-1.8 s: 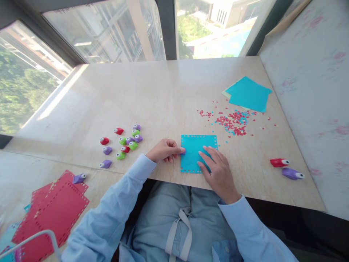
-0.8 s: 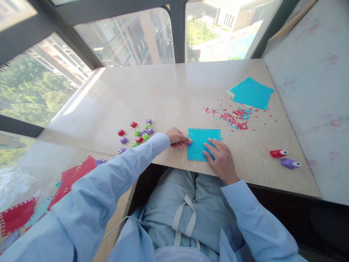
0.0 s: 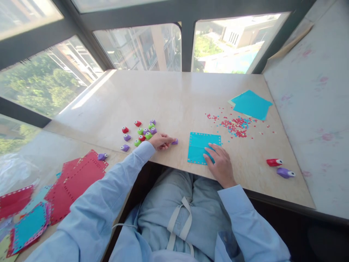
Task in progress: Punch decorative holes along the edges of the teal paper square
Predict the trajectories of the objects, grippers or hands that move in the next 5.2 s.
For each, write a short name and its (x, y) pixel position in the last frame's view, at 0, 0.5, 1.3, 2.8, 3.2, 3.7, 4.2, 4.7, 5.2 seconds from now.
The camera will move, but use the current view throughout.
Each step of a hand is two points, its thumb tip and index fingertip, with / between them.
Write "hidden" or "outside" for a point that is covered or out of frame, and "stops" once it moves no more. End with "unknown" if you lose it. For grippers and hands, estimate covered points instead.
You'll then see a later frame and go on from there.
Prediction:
small purple craft punch: (174, 142) (168, 139) (157, 134) stops
red craft punch: (274, 162) (274, 162) (274, 162) (226, 148) (226, 143) (225, 141) (224, 141) (221, 144) (220, 147)
left hand: (178, 139)/(170, 143) (165, 131)/(161, 139) (196, 141)/(191, 145) (215, 144)/(216, 136) (210, 134)/(214, 133) (211, 133)/(214, 133) stops
right hand: (206, 155)/(204, 149) (207, 154)/(205, 149) (288, 164)/(294, 161) (228, 151)/(222, 143) (229, 147)/(223, 139) (227, 143)/(221, 137) (226, 144)/(221, 138) (223, 148)/(220, 141) (224, 150)/(220, 143)

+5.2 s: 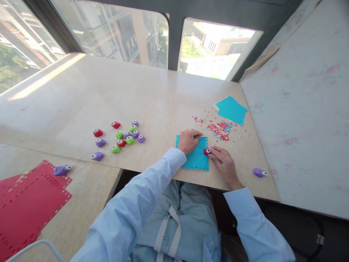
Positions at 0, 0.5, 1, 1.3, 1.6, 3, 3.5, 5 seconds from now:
left hand: (200, 136)/(203, 136) (201, 148)/(202, 138) (196, 157)/(197, 145) (196, 157)/(197, 145) (196, 157)/(197, 145) (181, 142)/(185, 141) (181, 142)/(185, 141) (191, 148)/(189, 140)
right hand: (211, 155)/(207, 148) (210, 155)/(208, 148) (210, 154)/(209, 148) (210, 154)/(208, 148) (210, 153)/(211, 145) (204, 148)/(217, 150) (207, 150)/(214, 150) (208, 153)/(205, 148)

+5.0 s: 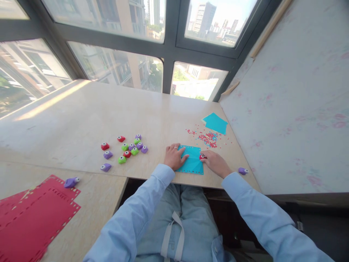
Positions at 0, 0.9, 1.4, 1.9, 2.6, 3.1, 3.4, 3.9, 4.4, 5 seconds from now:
red craft punch: (203, 156) (206, 156) (190, 160) (158, 155) (164, 156) (172, 160) stops
left hand: (188, 155)/(185, 149) (184, 150)/(184, 147) (194, 165)/(192, 156) (164, 157)/(158, 150) (165, 158)/(167, 151) (172, 161)/(175, 155) (172, 161)/(175, 157) (170, 161)/(173, 156) stops
right hand: (202, 159)/(199, 155) (210, 156)/(207, 153) (196, 160)/(190, 155) (192, 164)/(187, 160) (209, 164)/(207, 162) (201, 159)/(203, 152) (197, 153)/(199, 149) (202, 154)/(200, 156) (197, 155)/(195, 157) (197, 154)/(197, 159)

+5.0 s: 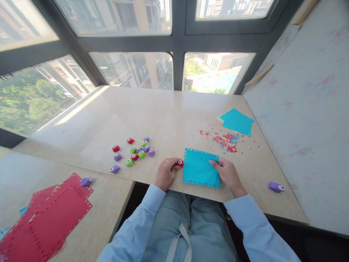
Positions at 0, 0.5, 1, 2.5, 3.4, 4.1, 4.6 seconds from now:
teal paper square with punched edges: (201, 167) (201, 167) (201, 167) (197, 162) (197, 163) stops
left hand: (177, 166)/(181, 161) (177, 166)/(182, 161) (178, 166)/(182, 161) (183, 164)/(177, 173) (186, 164)/(179, 168) (181, 166)/(177, 167) (184, 165)/(176, 166)

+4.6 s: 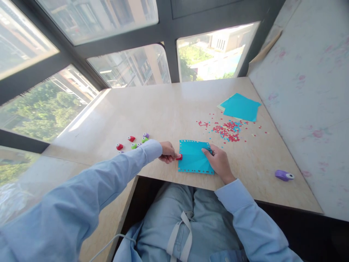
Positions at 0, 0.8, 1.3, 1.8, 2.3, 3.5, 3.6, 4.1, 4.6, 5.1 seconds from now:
red craft punch: (179, 156) (169, 156) (162, 154) (155, 151) stops
purple craft punch: (284, 175) (284, 175) (284, 175) (284, 175) (284, 175) (284, 175) (284, 175) (281, 171) (236, 155) (219, 154)
left hand: (182, 158)/(174, 159) (167, 160)/(170, 156) (158, 151)/(160, 144) (199, 145)/(196, 134) (208, 142)/(209, 140) (203, 137)/(204, 136) (202, 136)/(205, 136) (205, 140)/(207, 139) (206, 140)/(208, 138) (209, 142)/(211, 141)
right hand: (204, 148)/(207, 154) (204, 150)/(209, 156) (208, 146)/(210, 141) (215, 147)/(217, 140) (210, 149)/(214, 141) (230, 161)/(230, 158) (248, 172)/(247, 166) (271, 166)/(275, 169) (237, 160)/(230, 149) (218, 157)/(217, 151)

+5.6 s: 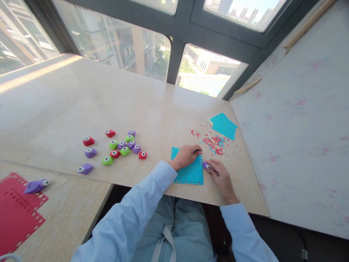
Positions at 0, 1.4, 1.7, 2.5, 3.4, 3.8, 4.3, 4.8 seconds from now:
right hand: (208, 168)/(205, 162) (207, 169)/(204, 162) (206, 170)/(203, 162) (207, 170)/(205, 162) (201, 166)/(209, 167) stops

